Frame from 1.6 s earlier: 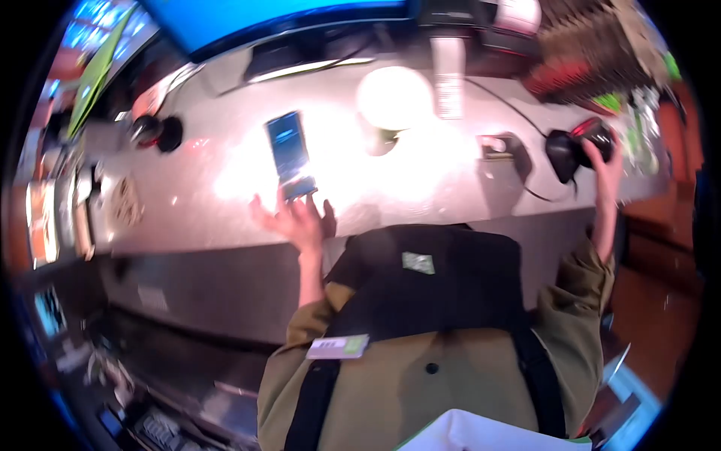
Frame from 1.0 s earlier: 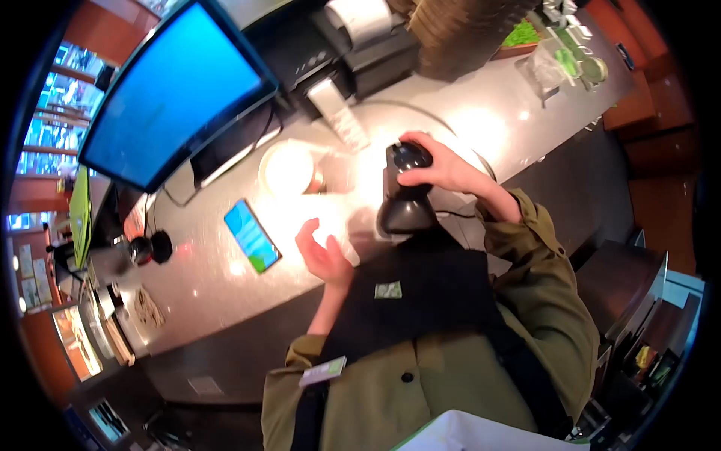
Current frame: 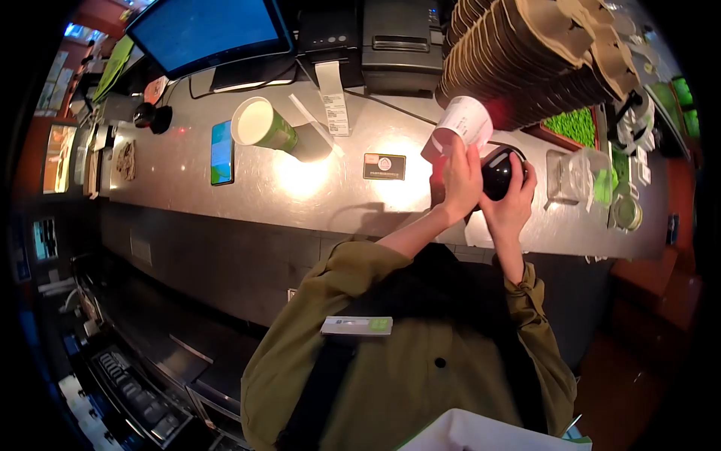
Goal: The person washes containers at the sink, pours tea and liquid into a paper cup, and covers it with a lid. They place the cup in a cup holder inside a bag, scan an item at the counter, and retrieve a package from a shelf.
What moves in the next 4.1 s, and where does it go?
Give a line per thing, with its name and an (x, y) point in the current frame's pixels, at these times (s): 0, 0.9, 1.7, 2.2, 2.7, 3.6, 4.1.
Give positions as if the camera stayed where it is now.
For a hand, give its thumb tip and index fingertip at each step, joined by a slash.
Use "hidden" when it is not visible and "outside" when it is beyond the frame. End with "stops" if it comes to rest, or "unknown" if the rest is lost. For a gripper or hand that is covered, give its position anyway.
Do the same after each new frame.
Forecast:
black barcode scanner: (500, 173) (540, 168) stops
small white labelled container: (463, 124) (462, 157) stops
left hand: (473, 147)/(457, 131) (428, 127)/(411, 106) (318, 265)/(302, 259) (215, 215)/(215, 204) (207, 131)/(236, 105) (234, 123)/(245, 107) (237, 120)/(252, 105)

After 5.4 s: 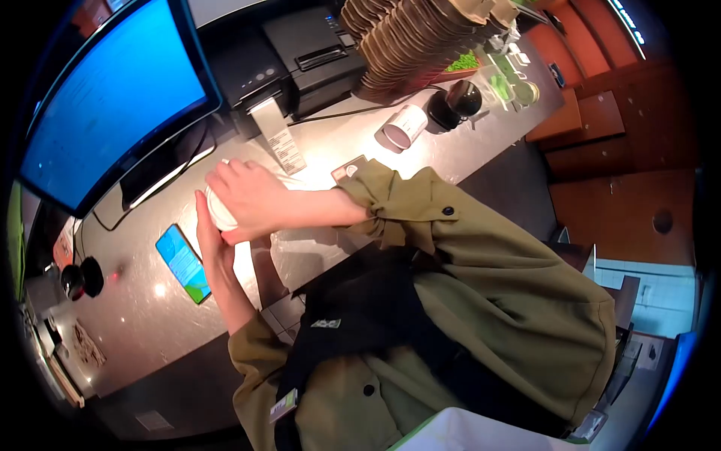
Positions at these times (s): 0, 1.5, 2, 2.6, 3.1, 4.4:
green paper cup: (226, 214) (241, 200) stops
green tote bag with black handles: hidden hidden hidden (394, 216) (403, 228) (455, 304)
left hand: (195, 196)/(219, 180) (454, 273)/(444, 267) (455, 300)/(447, 296) (453, 286)/(447, 280) (402, 245)/(393, 241) (422, 325)/(417, 315)
right hand: (230, 232)/(217, 180) (422, 197)/(420, 192) (417, 202)/(416, 197) (411, 205)/(412, 202) (452, 233)/(451, 224) (445, 321)/(443, 309)

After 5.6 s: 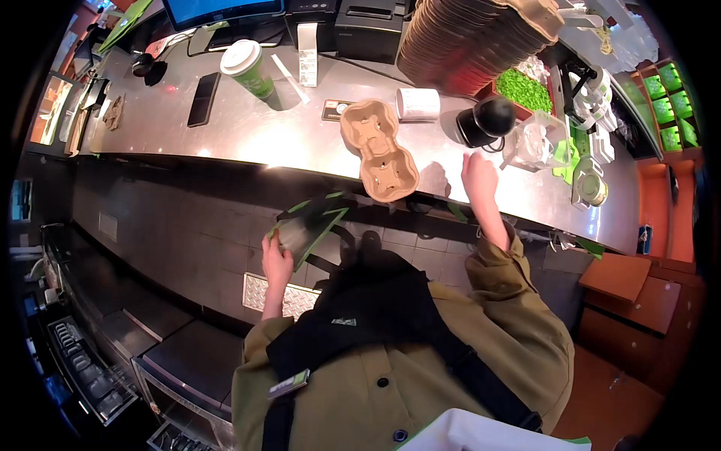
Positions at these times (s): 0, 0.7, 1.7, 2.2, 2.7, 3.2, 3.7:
green paper cup: (251, 72) (251, 72) (251, 72) (250, 70) hidden (208, 53) (238, 59)
white cup lid: (241, 58) (241, 58) (241, 58) (233, 56) hidden (199, 43) (232, 50)
green tote bag with black handles: (309, 225) (231, 253) (201, 283) (140, 204) (206, 55) (205, 60) (201, 62)
brown pulp two-cup holder: (379, 150) (303, 267) (211, 292) (145, 198) (185, 86) (180, 71) (176, 57)
left hand: (283, 251)/(275, 230) (258, 299)/(252, 292) (167, 331)/(152, 308) (96, 278)/(80, 232) (135, 101)/(139, 64) (139, 86)/(151, 44) (139, 78)/(156, 40)
right hand: (452, 164)/(459, 156) (269, 258)/(261, 246) (197, 302)/(197, 295) (231, 81)/(235, 48) unknown

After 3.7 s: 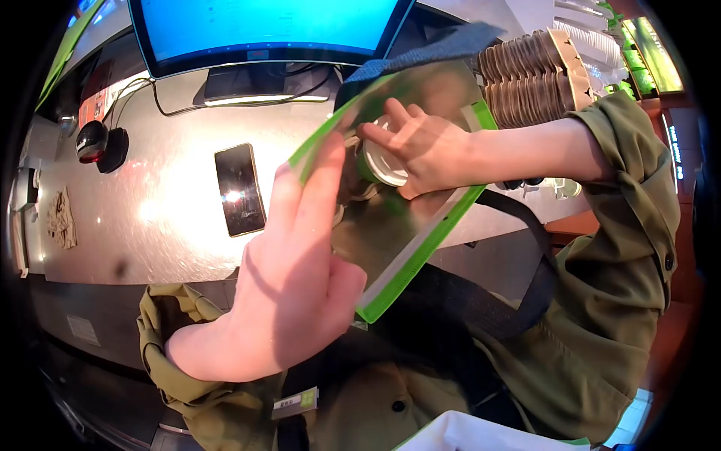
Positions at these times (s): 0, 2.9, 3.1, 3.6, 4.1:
green paper cup: (381, 158) hidden hidden (414, 154) hidden
white cup lid: (389, 151) hidden hidden (388, 137) (388, 137)
green tote bag with black handles: (394, 192) (524, 178) (476, 171) (365, 129) (365, 129)
brown pulp two-cup holder: (356, 186) hidden hidden (439, 207) hidden
left hand: (312, 261)/(322, 146) (532, 290)/(576, 279) (494, 249)/(522, 213) (495, 288)/(489, 279) (533, 332)/(539, 340)

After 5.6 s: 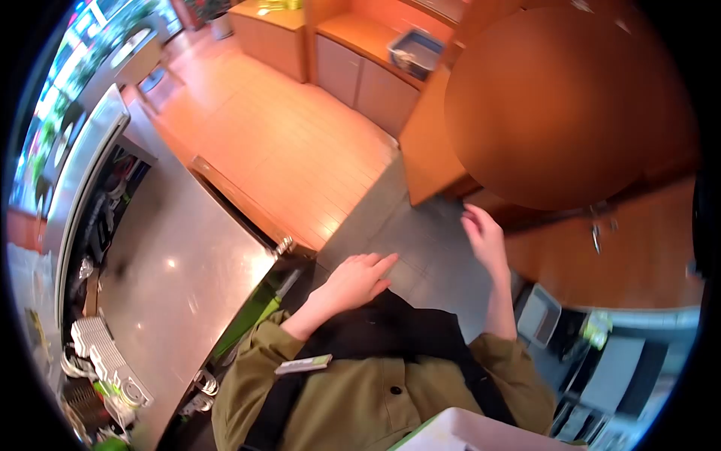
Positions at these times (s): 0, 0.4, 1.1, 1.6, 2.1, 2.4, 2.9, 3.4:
yellow snack package: (288, 1) (288, 1) (288, 1) (268, 3) (298, 30) (312, 83) (430, 212) (312, 432)
left hand: (387, 283)/(394, 256) (280, 104)/(269, 95) (235, 26)/(233, 27) (228, 8)/(227, 6) (292, 27)/(299, 27) (317, 65)/(321, 65) (456, 198)/(451, 201) outside
right hand: (468, 222)/(470, 210) (319, 63)/(315, 55) (271, 13)/(273, 13) (270, 0)/(271, 0) (291, 24)/(292, 23) (304, 65)/(306, 64) (410, 200)/(421, 236) (286, 430)/(279, 446)

